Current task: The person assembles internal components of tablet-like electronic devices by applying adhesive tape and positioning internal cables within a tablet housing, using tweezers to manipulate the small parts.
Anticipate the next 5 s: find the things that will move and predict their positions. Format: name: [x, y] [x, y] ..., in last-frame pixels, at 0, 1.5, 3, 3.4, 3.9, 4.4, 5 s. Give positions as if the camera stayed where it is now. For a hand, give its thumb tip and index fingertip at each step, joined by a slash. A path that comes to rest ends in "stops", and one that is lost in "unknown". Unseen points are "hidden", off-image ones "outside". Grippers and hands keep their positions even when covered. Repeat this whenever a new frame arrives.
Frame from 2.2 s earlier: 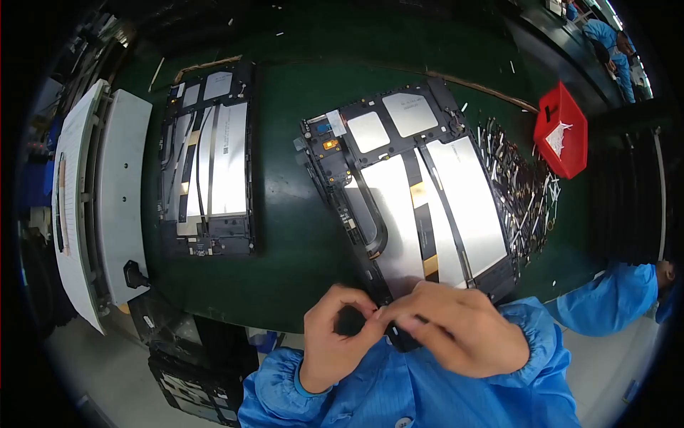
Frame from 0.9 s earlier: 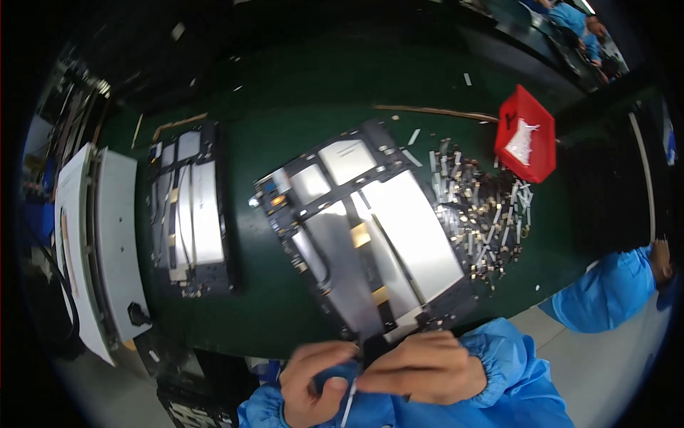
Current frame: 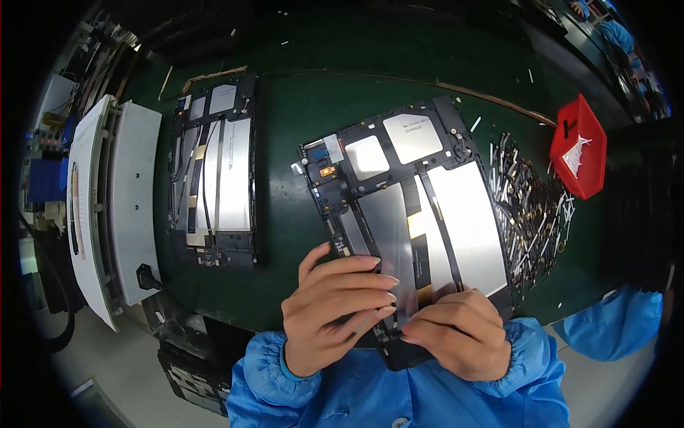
open tablet housing: [411, 225] [411, 225] [485, 137] hidden hidden hidden hidden
black flex cable: [394, 305] [400, 265] [476, 215] hidden hidden hidden hidden
left hand: [390, 306]/[388, 295] [403, 263]/[397, 251] [315, 379]/[292, 245] [317, 275]/[291, 205] [310, 269]/[297, 210] [308, 291]/[286, 229] [372, 361]/[367, 344]
right hand: [419, 341]/[412, 326] [417, 344]/[407, 331] [610, 217]/[600, 138] unknown

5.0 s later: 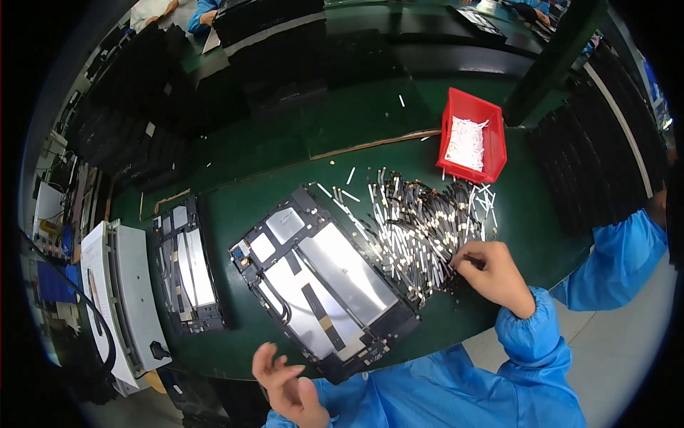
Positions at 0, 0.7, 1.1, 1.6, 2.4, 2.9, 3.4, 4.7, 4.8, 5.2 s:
black flex cable: [462, 257] [365, 322] [355, 311] [351, 304] [337, 300] [331, 299] [330, 300] [319, 376] [316, 373] [304, 379]
left hand: [305, 377]/[298, 364] [330, 390]/[320, 361] [318, 373]/[322, 365] [325, 357]/[312, 353] [322, 360]/[312, 354] [323, 357]/[314, 355] [322, 357]/[311, 355] [325, 385]/[324, 378] [321, 376]/[321, 370] [308, 372]/[305, 358]
right hand: [461, 263]/[458, 261] [345, 348]/[345, 339] [340, 352]/[334, 343] [342, 351]/[334, 338] [341, 357]/[332, 348] [339, 356]/[331, 346] [339, 357]/[329, 346] [333, 385]/[312, 377] [336, 379]/[311, 365] [337, 395]/[314, 389]

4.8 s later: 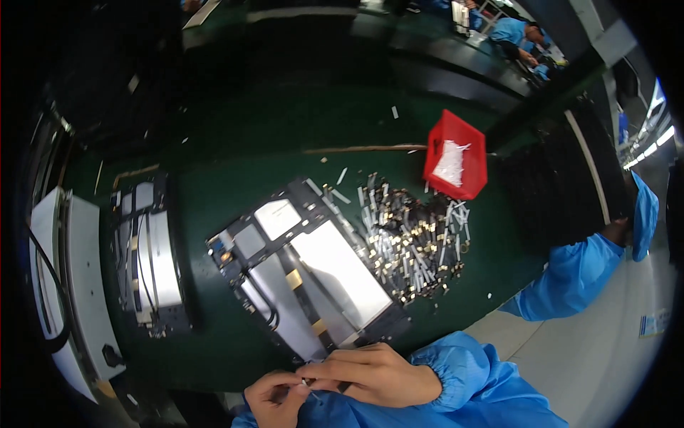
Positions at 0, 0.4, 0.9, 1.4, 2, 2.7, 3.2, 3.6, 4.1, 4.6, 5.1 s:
open tablet housing: [305, 270] [305, 270] [305, 270] [305, 270] [305, 270] [305, 270] [305, 270] [305, 270] [305, 282] [398, 5] outside
black flex cable: [307, 383] [302, 391] [274, 395] [311, 344] [311, 330] [304, 315] [296, 304] [303, 305] [292, 312] hidden hidden
left hand: [308, 385]/[306, 379] [301, 382]/[298, 367] [308, 368]/[293, 364] [307, 336]/[296, 328] [305, 318]/[300, 311] [300, 308]/[296, 305] [309, 361]/[294, 308] [291, 327]/[289, 280] [302, 361]/[253, 324] [220, 336]/[198, 266] [234, 298]/[218, 252]
right hand: [333, 387]/[308, 374] [341, 404]/[319, 400] [465, 189]/[463, 171] [343, 363]/[328, 354] [347, 365]/[326, 355] [343, 367]/[329, 359] [334, 371]/[322, 350] [339, 409]/[320, 358] [375, 301]/[374, 265] [465, 3]/[443, 8] outside

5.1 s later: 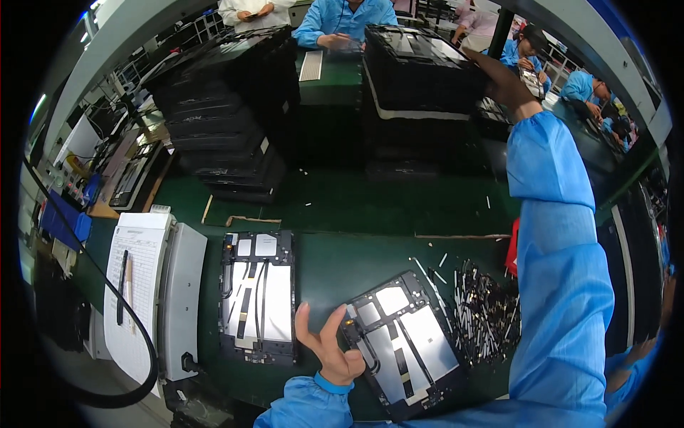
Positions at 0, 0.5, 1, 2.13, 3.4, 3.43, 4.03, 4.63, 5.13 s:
black flex cable: hidden hidden [499, 335] [416, 360] [389, 359] [390, 358] [383, 415] [380, 412] [364, 408]
left hand: [352, 347]/[338, 309] [335, 347]/[328, 311] [360, 394]/[356, 383] [382, 420]/[381, 406] [382, 401]/[377, 393] [383, 400]/[377, 393] [368, 418]/[367, 414] [373, 416]/[372, 405] [378, 401]/[370, 395]
right hand: [467, 50]/[461, 56] [498, 322]/[505, 316] [501, 337]/[504, 339] [401, 399]/[404, 392] [399, 400]/[398, 393] [398, 400]/[399, 393] [390, 404]/[392, 397] [398, 424]/[390, 417] [538, 281]/[541, 266]

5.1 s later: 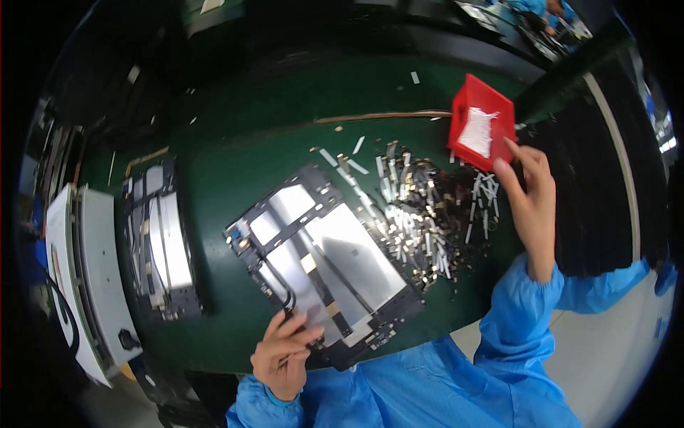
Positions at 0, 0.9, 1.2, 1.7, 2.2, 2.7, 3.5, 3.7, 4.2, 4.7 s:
open tablet housing: [323, 265] [323, 265] [323, 265] [323, 265] [323, 265] [323, 265] [323, 265] [323, 265] [325, 259] outside
black flex cable: [291, 358] [320, 318] [322, 312] [321, 305] [322, 305] [316, 296] [315, 285] [313, 283] [304, 289] hidden
left hand: [313, 346]/[297, 340] [317, 309]/[312, 307] [320, 301]/[318, 296] [320, 290]/[319, 286] [321, 291]/[319, 288] [319, 289]/[311, 271] [320, 297]/[308, 261] [323, 294]/[274, 241] [322, 355]/[279, 310] [289, 239]/[263, 188]
right hand: [503, 166]/[505, 148] [360, 341]/[343, 330] [362, 344]/[343, 334] [362, 345]/[344, 336] [360, 341]/[343, 337] [356, 345]/[347, 337] [357, 382]/[340, 339] [362, 380]/[346, 334] [406, 290]/[408, 243] outside

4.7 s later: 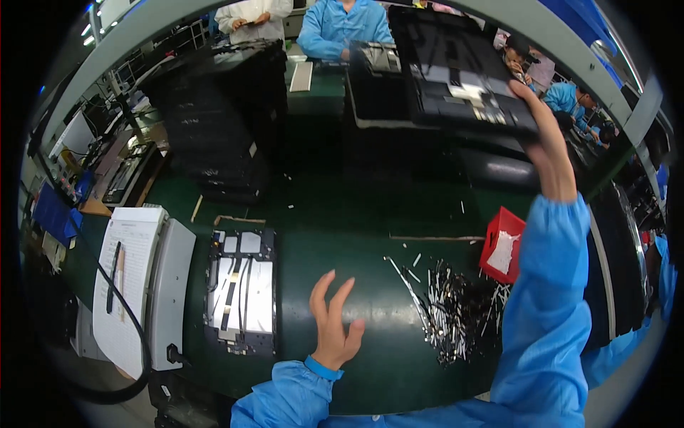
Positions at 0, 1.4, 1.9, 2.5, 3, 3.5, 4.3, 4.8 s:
open tablet housing: [465, 75] [405, 45] [405, 45] [405, 45] [405, 45] hidden hidden hidden
stack of tablet housings: hidden [627, 266] [621, 260] [626, 266] [401, 334] [368, 336] [381, 333] [381, 333]
black flex cable: hidden hidden hidden hidden hidden hidden [485, 304] [452, 412]
left hand: [367, 319]/[349, 280] [576, 336]/[570, 286] [637, 281]/[586, 257] [636, 316]/[595, 259] outside/[343, 387] [322, 411]/[322, 380] outside/[359, 426] outside
right hand: [516, 86]/[504, 85] [634, 331]/[633, 314] [628, 315]/[625, 300] [625, 358]/[624, 341] [478, 398]/[466, 380] [477, 346]/[476, 336] [487, 306]/[490, 306] outside/[434, 419]

